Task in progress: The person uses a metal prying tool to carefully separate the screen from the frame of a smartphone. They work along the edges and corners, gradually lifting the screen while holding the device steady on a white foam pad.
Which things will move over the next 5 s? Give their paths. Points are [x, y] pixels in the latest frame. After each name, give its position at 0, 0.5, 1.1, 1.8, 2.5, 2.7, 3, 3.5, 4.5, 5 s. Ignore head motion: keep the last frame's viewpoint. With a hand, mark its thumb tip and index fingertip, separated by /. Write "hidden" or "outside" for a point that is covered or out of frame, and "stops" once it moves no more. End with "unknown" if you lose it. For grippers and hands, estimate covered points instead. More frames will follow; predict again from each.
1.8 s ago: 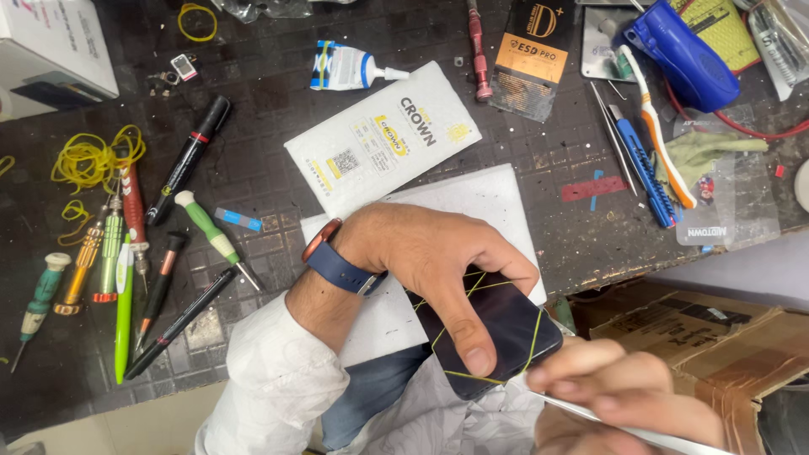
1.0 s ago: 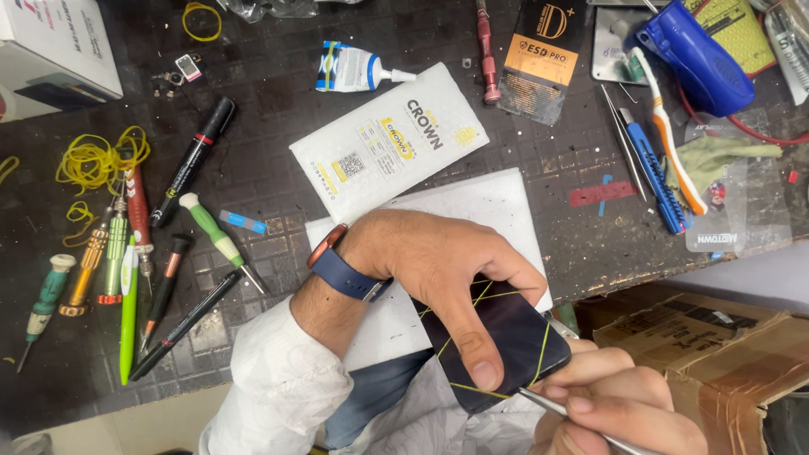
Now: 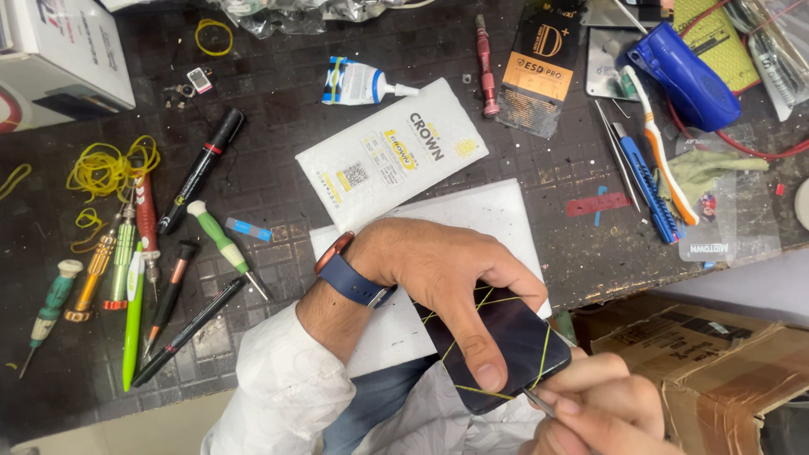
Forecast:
long metal tweezers: [544, 407] [547, 412] [572, 441] [623, 429] [608, 407] [590, 410] [611, 424] [576, 403] [596, 430] [593, 431]
left hand: [493, 398]/[505, 350] [499, 397]/[508, 347] [494, 393]/[497, 345] [495, 394]/[506, 347] [490, 391]/[502, 345] [487, 392]/[494, 345] [490, 391]/[502, 348] [491, 394]/[495, 345] stops
right hand: [542, 406]/[557, 397] [555, 413]/[560, 402] [564, 428]/[598, 428] [620, 437]/[609, 403] [656, 432]/[642, 399] [599, 401]/[608, 401] [653, 433]/[650, 416] [603, 403]/[631, 393] [554, 424]/[599, 405] [543, 405]/[583, 407]

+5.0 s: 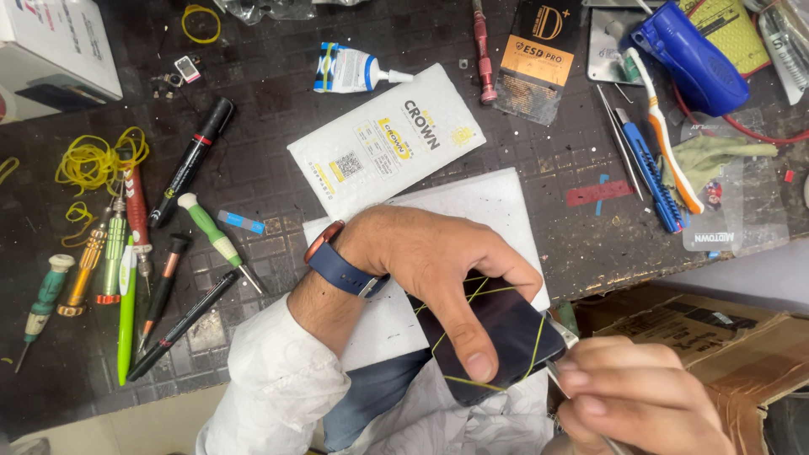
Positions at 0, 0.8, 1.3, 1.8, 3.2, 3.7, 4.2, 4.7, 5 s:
long metal tweezers: [594, 423] [591, 424] hidden hidden [603, 409] [557, 385] [552, 386] stops
right hand: [543, 397]/[584, 399] [543, 413]/[603, 403] [543, 393]/[560, 390] [536, 386]/[542, 370] [583, 397]/[622, 385] [563, 378]/[584, 381] [541, 407]/[557, 411] [549, 390]/[575, 392] [546, 394]/[583, 388]

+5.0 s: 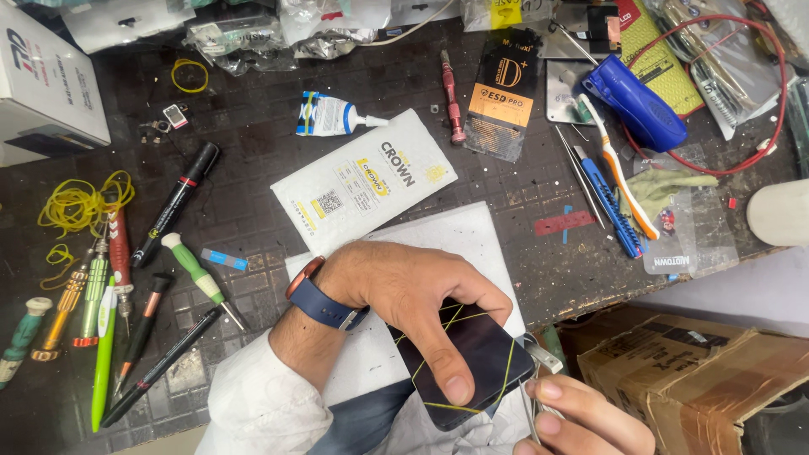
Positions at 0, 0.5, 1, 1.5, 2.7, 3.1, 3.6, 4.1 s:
smartphone wrapped in yellow rubber bands: [459, 355] [459, 360] [461, 362] [461, 360] [462, 358] [462, 360] [463, 190] [427, 169]
long metal tweezers: [531, 415] [528, 404] [560, 447] [560, 442] [570, 442] [569, 445] [616, 320] [573, 330]
white foam pad: [404, 303] [404, 303] [404, 303] [404, 303] [404, 303] [404, 303] [427, 299] [424, 283]
left hand: [461, 406]/[456, 355] [461, 415]/[455, 355] [464, 417]/[455, 356] [466, 416]/[455, 355] [468, 414]/[457, 357] [464, 415]/[457, 357] [455, 212]/[476, 153] [439, 146]/[448, 121]
right hand: [528, 418]/[561, 410] [523, 411]/[546, 415] [500, 394]/[524, 398] [513, 401]/[533, 387] [523, 392]/[535, 389] [511, 398]/[530, 394] [554, 301]/[541, 299] [528, 322]/[508, 304]

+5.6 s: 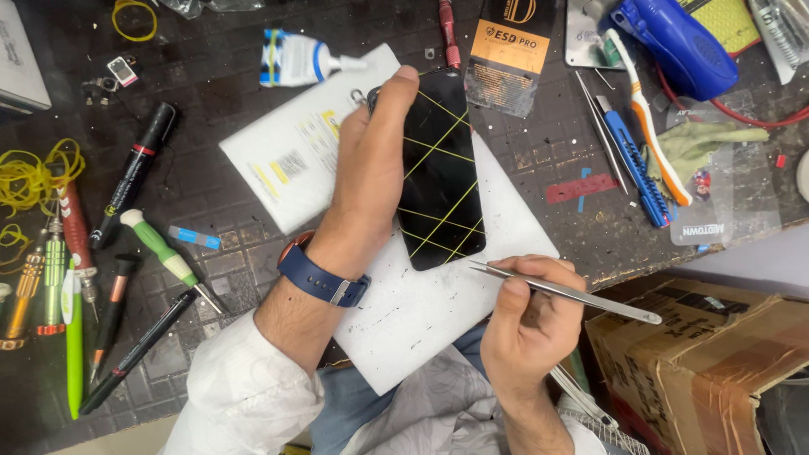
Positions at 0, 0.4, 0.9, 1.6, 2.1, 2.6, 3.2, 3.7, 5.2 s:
smartphone wrapped in yellow rubber bands: [437, 171] [436, 194] [422, 216] stops
long metal tweezers: [566, 292] [582, 286] [565, 304] [548, 314] [551, 319] [549, 315] [530, 316] [521, 313] [528, 315]
white CROWN padded envelope: [331, 139] [308, 126] [287, 108] [302, 110] stops
left hand: [406, 79]/[444, 102] [423, 103]/[430, 121] [432, 147]/[381, 137] [458, 190]/[390, 142] stops
right hand: [512, 276]/[529, 263] [539, 275]/[552, 270] [523, 289]/[521, 280] [504, 301]/[505, 292] [503, 300]/[507, 294] [502, 303]/[506, 294] [487, 307]/[487, 300] [477, 306]/[475, 302] [486, 307]/[485, 300]

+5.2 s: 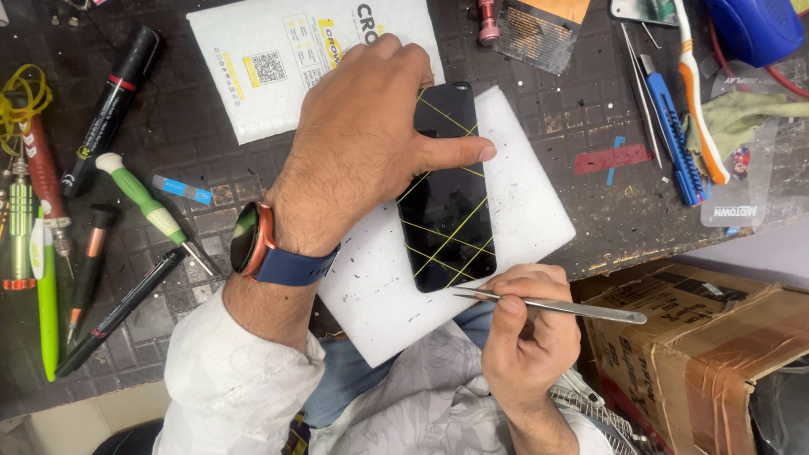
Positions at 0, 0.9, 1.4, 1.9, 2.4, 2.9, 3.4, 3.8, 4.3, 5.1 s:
long metal tweezers: [550, 305] [554, 305] [557, 305] [558, 305] [567, 303] [567, 308] [586, 307] [599, 334] [581, 311] [575, 308]
right hand: [505, 293]/[503, 283] [506, 293]/[509, 284] [506, 293]/[509, 286] [507, 294]/[512, 283] [522, 289]/[526, 283] [522, 293]/[526, 285] [544, 296]/[546, 283] [547, 322]/[545, 291] [526, 295]/[524, 274] [518, 286]/[514, 276]

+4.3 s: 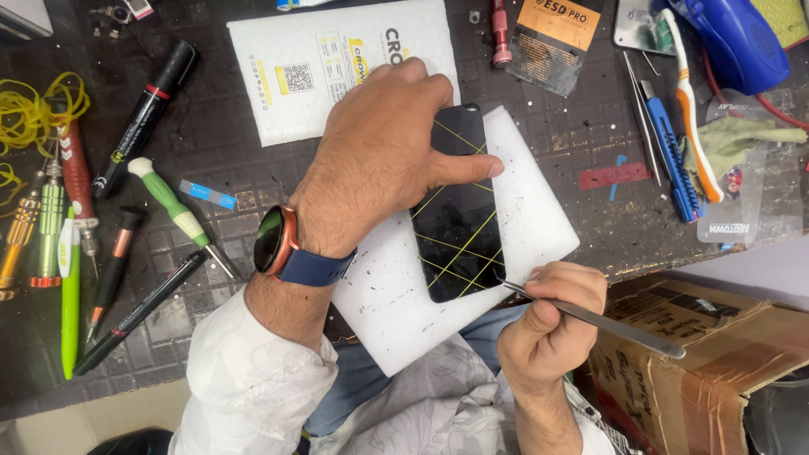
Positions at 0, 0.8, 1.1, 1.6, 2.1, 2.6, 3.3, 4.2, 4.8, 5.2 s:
long metal tweezers: [594, 318] [588, 316] [586, 325] [584, 324] [591, 317] [585, 311] [630, 355] [605, 313] [592, 322] [589, 321]
left hand: [497, 178]/[438, 112] [498, 180]/[437, 114] [496, 176]/[437, 112] [495, 180]/[439, 116] [495, 178]/[437, 114] [493, 178]/[436, 115] [497, 179]/[437, 115] [495, 179]/[439, 115] [493, 217]/[459, 117] [490, 219]/[457, 118]
right hand: [542, 302]/[538, 283] [534, 293]/[528, 285] [532, 298]/[529, 282] [534, 304]/[527, 288] [541, 298]/[535, 281] [528, 292]/[523, 280] [560, 324]/[552, 299] [562, 297]/[560, 273] [538, 286]/[554, 273] [537, 282]/[552, 273]

